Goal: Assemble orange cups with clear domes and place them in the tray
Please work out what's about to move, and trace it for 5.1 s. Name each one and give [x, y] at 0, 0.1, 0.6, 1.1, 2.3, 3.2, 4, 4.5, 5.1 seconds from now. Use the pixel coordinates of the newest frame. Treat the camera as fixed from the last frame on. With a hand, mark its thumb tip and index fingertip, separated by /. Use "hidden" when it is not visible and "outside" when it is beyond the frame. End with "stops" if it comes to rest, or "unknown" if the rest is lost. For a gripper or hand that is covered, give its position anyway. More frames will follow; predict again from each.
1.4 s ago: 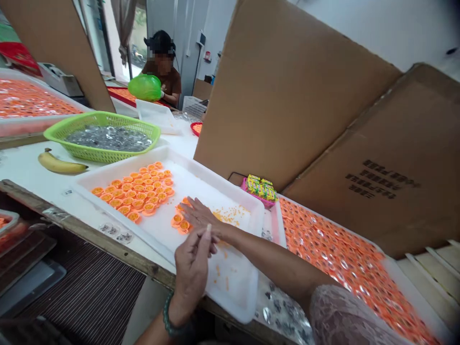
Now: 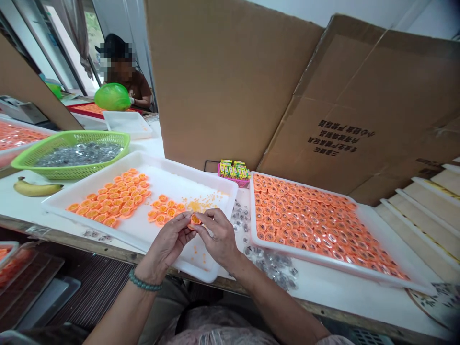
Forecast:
clear plastic dome: hidden hidden hidden hidden hidden hidden hidden [237, 251] [208, 220]
left hand: [192, 217]/[193, 215] [194, 218]/[194, 216] [196, 218]/[196, 215] [189, 210]/[192, 211] [201, 216]/[200, 216] [202, 218]/[201, 218] [202, 218]/[201, 217] [203, 218]/[202, 217] [207, 229]/[206, 217]
right hand: [197, 225]/[193, 214] [197, 226]/[192, 219] [193, 223]/[195, 223] [219, 227]/[217, 228] [233, 261]/[236, 253] [236, 253]/[232, 250] [233, 263]/[237, 255] [237, 250]/[237, 250] [213, 218]/[212, 209]

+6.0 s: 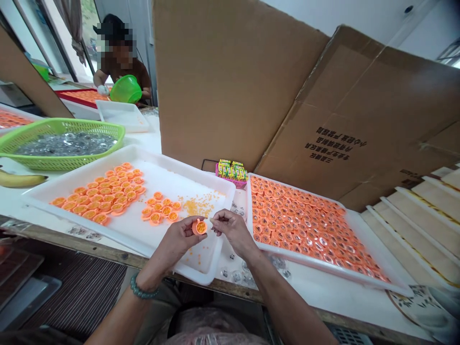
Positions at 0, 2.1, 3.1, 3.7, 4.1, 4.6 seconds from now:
orange cup: [200, 227] [286, 198] hidden hidden hidden hidden
orange cup: hidden hidden [179, 203] [198, 220] [195, 224] [196, 224]
right hand: [212, 222]/[213, 222] [290, 194]/[293, 195] [179, 207]/[177, 203] [211, 223]/[207, 215] [236, 236]/[231, 232] [235, 240]/[229, 234]

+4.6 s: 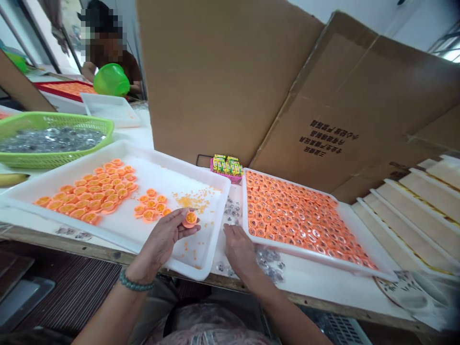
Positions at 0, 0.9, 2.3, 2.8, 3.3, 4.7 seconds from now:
orange cup: [190, 219] [189, 219] [263, 195] hidden hidden hidden
clear plastic dome: hidden [190, 216] [263, 193] hidden hidden hidden
right hand: [230, 234]/[224, 229] [192, 214]/[192, 211] [267, 193]/[265, 195] unknown

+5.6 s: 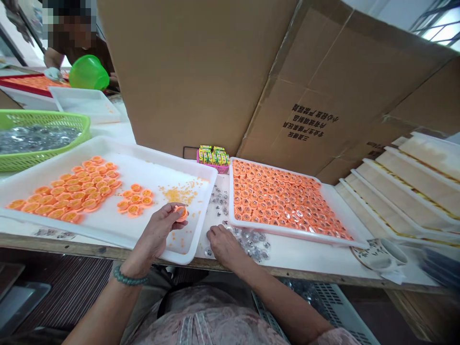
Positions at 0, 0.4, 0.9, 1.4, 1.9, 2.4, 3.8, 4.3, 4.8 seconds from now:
orange cup: [180, 214] [182, 213] [183, 214] [183, 215] [185, 217] [184, 217] [207, 208] [288, 180] [282, 178]
clear plastic dome: hidden hidden [203, 218] [197, 214] [192, 213] [184, 214] [207, 207] [289, 179] [283, 177]
left hand: [187, 208]/[186, 207] [189, 220]/[189, 205] [190, 220]/[190, 209] [191, 221]/[191, 211] [191, 224]/[192, 214] [190, 224]/[197, 214] unknown
right hand: [215, 241]/[211, 241] [215, 238]/[213, 240] [203, 216]/[202, 208] [201, 214]/[204, 210] [196, 214]/[195, 210] [183, 214]/[189, 212] [209, 209]/[210, 205] [290, 177]/[289, 180] [282, 175]/[281, 177]

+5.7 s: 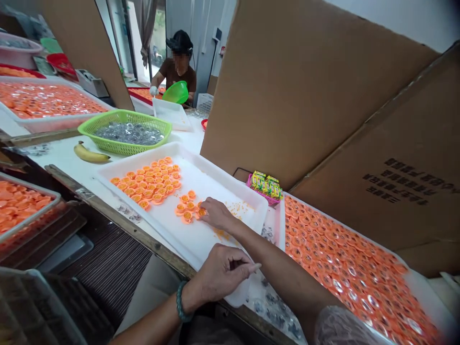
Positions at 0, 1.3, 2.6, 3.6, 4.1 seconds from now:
orange cup: [202, 212] [242, 239] [242, 246] stops
left hand: [258, 266]/[254, 279] [243, 237]/[244, 237] [252, 245]/[246, 244] stops
right hand: [199, 219]/[200, 211] [274, 252]/[267, 243] [257, 291]/[253, 287] [262, 284]/[253, 276] [258, 274]/[252, 268]

